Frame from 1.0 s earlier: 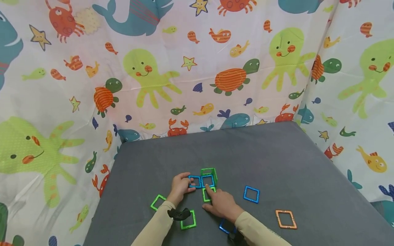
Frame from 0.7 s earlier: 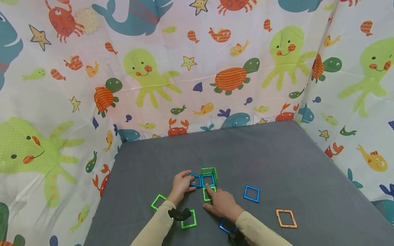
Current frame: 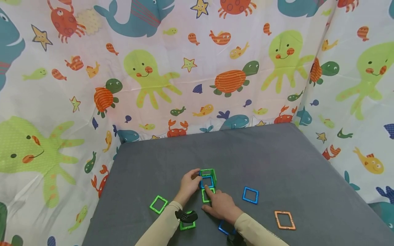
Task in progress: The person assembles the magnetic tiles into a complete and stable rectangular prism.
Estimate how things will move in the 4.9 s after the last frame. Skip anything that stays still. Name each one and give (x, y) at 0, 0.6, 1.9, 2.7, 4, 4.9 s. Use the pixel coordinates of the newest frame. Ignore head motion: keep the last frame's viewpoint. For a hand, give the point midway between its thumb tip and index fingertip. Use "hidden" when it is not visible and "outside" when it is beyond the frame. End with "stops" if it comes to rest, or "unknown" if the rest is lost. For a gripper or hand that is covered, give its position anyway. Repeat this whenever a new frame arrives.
right hand: (205, 195) (205, 195) (215, 170) stops

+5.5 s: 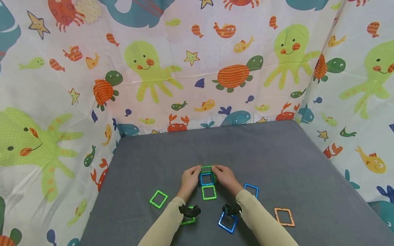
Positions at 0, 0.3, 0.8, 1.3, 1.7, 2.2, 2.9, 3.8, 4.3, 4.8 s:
green square magnetic tile: (188, 215) (188, 215) (188, 215) (187, 215) (186, 213) (189, 209) (193, 205) (194, 189) (197, 188) (197, 187)
left hand: (202, 165) (200, 165) (194, 172) (191, 209) (192, 213) (194, 207) (198, 203) (197, 180) stops
right hand: (214, 166) (216, 165) (220, 170) (218, 196) (210, 203) (208, 201) (209, 206) stops

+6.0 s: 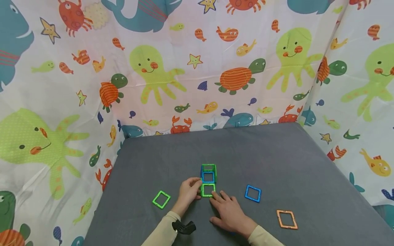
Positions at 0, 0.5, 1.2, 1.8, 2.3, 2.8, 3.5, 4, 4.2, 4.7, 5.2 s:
left hand: (203, 178) (204, 170) (203, 170) (204, 162) (204, 164) (200, 171) (201, 172) (201, 172) (199, 174) (201, 182) (207, 188)
right hand: (211, 209) (210, 208) (211, 209) (210, 208) (211, 208) (217, 169) (216, 169) (216, 169) (217, 168) (222, 172) (248, 188)

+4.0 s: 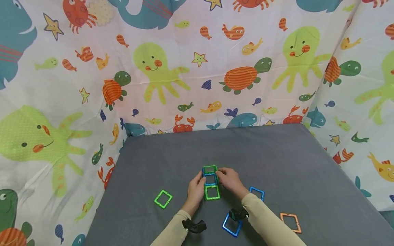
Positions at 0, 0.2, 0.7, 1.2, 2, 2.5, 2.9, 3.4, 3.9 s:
blue and orange square magnetic tile: (256, 195) (256, 195) (256, 195) (255, 195) (243, 192) (236, 189) (228, 192) (225, 190) (225, 189)
left hand: (204, 172) (202, 174) (203, 183) (210, 189) (208, 189) (209, 188) (200, 172) (203, 172) (204, 173)
right hand: (218, 170) (220, 169) (225, 173) (251, 190) (240, 188) (238, 181) (232, 185) (229, 183) (230, 181)

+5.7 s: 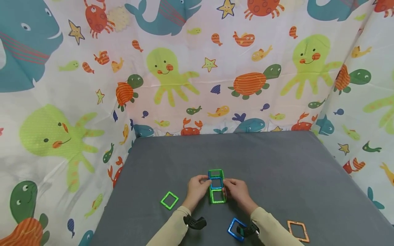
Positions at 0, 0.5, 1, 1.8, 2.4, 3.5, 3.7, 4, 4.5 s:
green square magnetic tile: (169, 200) (169, 200) (169, 200) (169, 200) (170, 201) (171, 200) (171, 200) (176, 199) (179, 199)
left hand: (211, 178) (212, 179) (212, 178) (207, 178) (176, 197) (176, 199) (176, 199) (184, 195) (187, 197)
right hand: (224, 180) (225, 181) (225, 181) (227, 180) (233, 189) (227, 198) (227, 197) (228, 195) (226, 186)

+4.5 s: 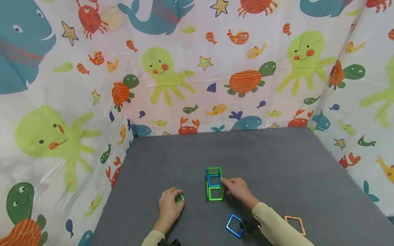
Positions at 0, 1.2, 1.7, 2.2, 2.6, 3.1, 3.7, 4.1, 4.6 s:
green square magnetic tile: (177, 197) (177, 198) (177, 198) (177, 198) (177, 198) (177, 198) (178, 199) (185, 192) (203, 167)
left hand: (185, 195) (185, 196) (185, 196) (185, 197) (185, 196) (184, 197) (185, 196) (191, 189) (209, 163)
right hand: (224, 184) (224, 180) (224, 180) (223, 178) (223, 178) (226, 180) (227, 195) stops

